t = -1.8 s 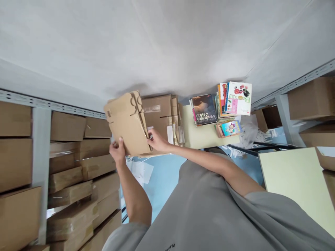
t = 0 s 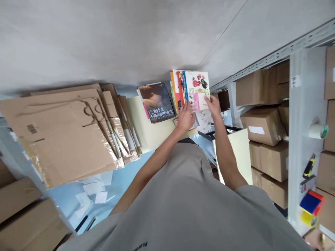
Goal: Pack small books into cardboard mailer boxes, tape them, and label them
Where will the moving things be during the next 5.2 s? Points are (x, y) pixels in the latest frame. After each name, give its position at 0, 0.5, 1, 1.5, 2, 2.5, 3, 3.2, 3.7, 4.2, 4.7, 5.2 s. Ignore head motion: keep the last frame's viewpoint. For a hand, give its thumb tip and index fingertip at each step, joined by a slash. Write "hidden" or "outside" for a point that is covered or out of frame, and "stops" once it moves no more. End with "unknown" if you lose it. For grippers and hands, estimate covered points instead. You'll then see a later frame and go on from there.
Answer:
small blue cartoon book: (193, 124) (193, 124) (193, 124) (193, 124) (193, 124) (193, 124) (193, 124) (193, 124) (193, 124) (193, 124) (201, 136) (246, 159)
left hand: (195, 112)/(192, 101) (186, 99)/(182, 94) (178, 100)/(174, 98) (177, 102)/(174, 99) (177, 103)/(173, 100) (179, 102)/(173, 101) (181, 102)/(174, 99) (180, 101)/(175, 98) (157, 119)/(157, 118) (158, 126)/(157, 125) (187, 138)/(184, 136) (242, 162)/(233, 158)
right hand: (203, 95)/(203, 96) (202, 94)/(203, 94) (205, 95)/(205, 94) (202, 94)/(202, 94) (199, 96)/(200, 97) (198, 98)/(200, 98) (195, 98)/(197, 97) (193, 96)/(197, 97) (201, 106)/(203, 107) unknown

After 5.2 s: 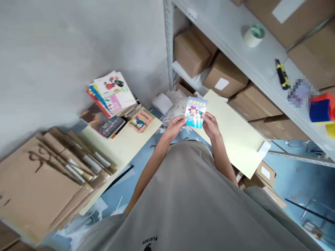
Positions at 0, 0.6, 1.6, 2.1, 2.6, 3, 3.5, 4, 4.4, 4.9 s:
small blue cartoon book: (195, 112) (227, 116) (227, 117) (228, 111) (244, 113) (245, 116) (242, 114) (243, 123) (240, 118) (238, 123)
left hand: (188, 118)/(188, 121) (222, 122)/(216, 124) (224, 124)/(217, 120) (224, 117)/(218, 117) (239, 116)/(230, 111) (241, 118)/(229, 119) (239, 119)/(228, 120) (235, 120)/(228, 123) (233, 120)/(225, 117) (233, 120)/(225, 126)
right hand: (201, 114)/(200, 116) (236, 119)/(235, 117) (234, 121)/(226, 120) (239, 118)/(235, 110) (255, 118)/(240, 114) (258, 120)/(242, 116) (248, 118)/(244, 115) (252, 122)/(246, 124) (251, 121)/(243, 120) (249, 123)/(238, 127)

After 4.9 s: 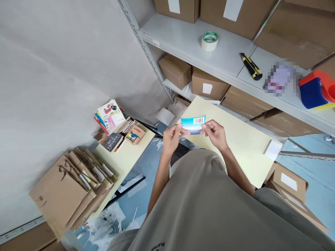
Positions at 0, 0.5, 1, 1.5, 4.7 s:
small blue cartoon book: (193, 125) (208, 119) (199, 119) (198, 111) (199, 111)
white foam wrapping sheet: hidden hidden (178, 110) (178, 110) (171, 110)
left hand: (181, 123)/(187, 130) (201, 133)/(215, 127) (194, 123)/(196, 117) (187, 118)/(187, 114) (175, 119)/(174, 117)
right hand: (204, 124)/(203, 129) (203, 123)/(202, 125) (201, 123)/(205, 124) (200, 116)/(201, 115) unknown

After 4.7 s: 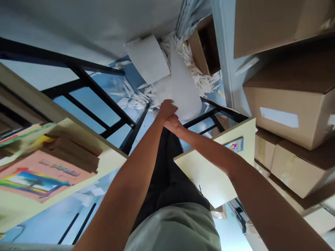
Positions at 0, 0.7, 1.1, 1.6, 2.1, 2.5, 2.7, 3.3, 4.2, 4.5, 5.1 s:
small blue cartoon book: (234, 146) (234, 146) (234, 146) (234, 146) (234, 146) (234, 146) (234, 146) (234, 146) (234, 146) (226, 142) (242, 196)
white foam wrapping sheet: (179, 87) (168, 85) (178, 102) hidden outside (236, 204) (228, 192) (220, 182) stops
left hand: (177, 107)/(176, 101) (173, 120)/(169, 112) (163, 117)/(163, 109) unknown

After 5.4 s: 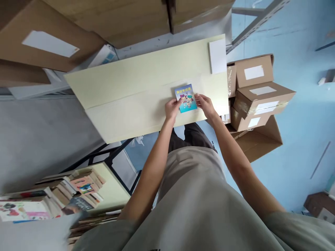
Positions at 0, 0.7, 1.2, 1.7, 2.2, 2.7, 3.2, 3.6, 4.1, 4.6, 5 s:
small blue cartoon book: (186, 98) (185, 97) (181, 99) (183, 96) (184, 98) (184, 97) (180, 98) (180, 99) (176, 102) (173, 101) (170, 101)
white foam wrapping sheet: (154, 108) (150, 109) (144, 111) (140, 112) (141, 112) (138, 111) (131, 111) (129, 113) (128, 117) (130, 115) (132, 117)
left hand: (183, 96)/(181, 103) (183, 97)/(179, 99) (179, 96)/(178, 97) (180, 97)/(176, 99) (180, 96)/(176, 99) (186, 97)/(182, 99) (187, 103)/(182, 99) (184, 107)/(183, 102) (179, 112)/(186, 113) unknown
right hand: (195, 90)/(193, 99) (203, 97)/(203, 99) (185, 103)/(185, 106) (183, 104)/(182, 106) (186, 84)/(189, 85) (180, 81)/(185, 84) (182, 108)/(172, 94) (180, 100)/(176, 94) (169, 87)/(173, 83) (167, 88)/(171, 85) (165, 86)/(169, 84)

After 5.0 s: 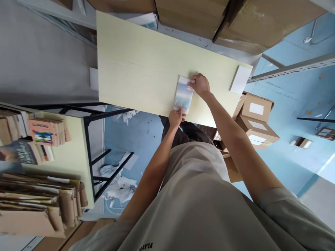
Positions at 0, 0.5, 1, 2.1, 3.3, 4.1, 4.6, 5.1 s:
yellow and black utility knife: hidden hidden outside outside (192, 109) (176, 90) stops
left hand: (181, 108)/(184, 116) (173, 103)/(177, 91) (172, 102)/(176, 92) unknown
right hand: (187, 81)/(189, 81) (174, 99)/(170, 85) (182, 108)/(179, 97) unknown

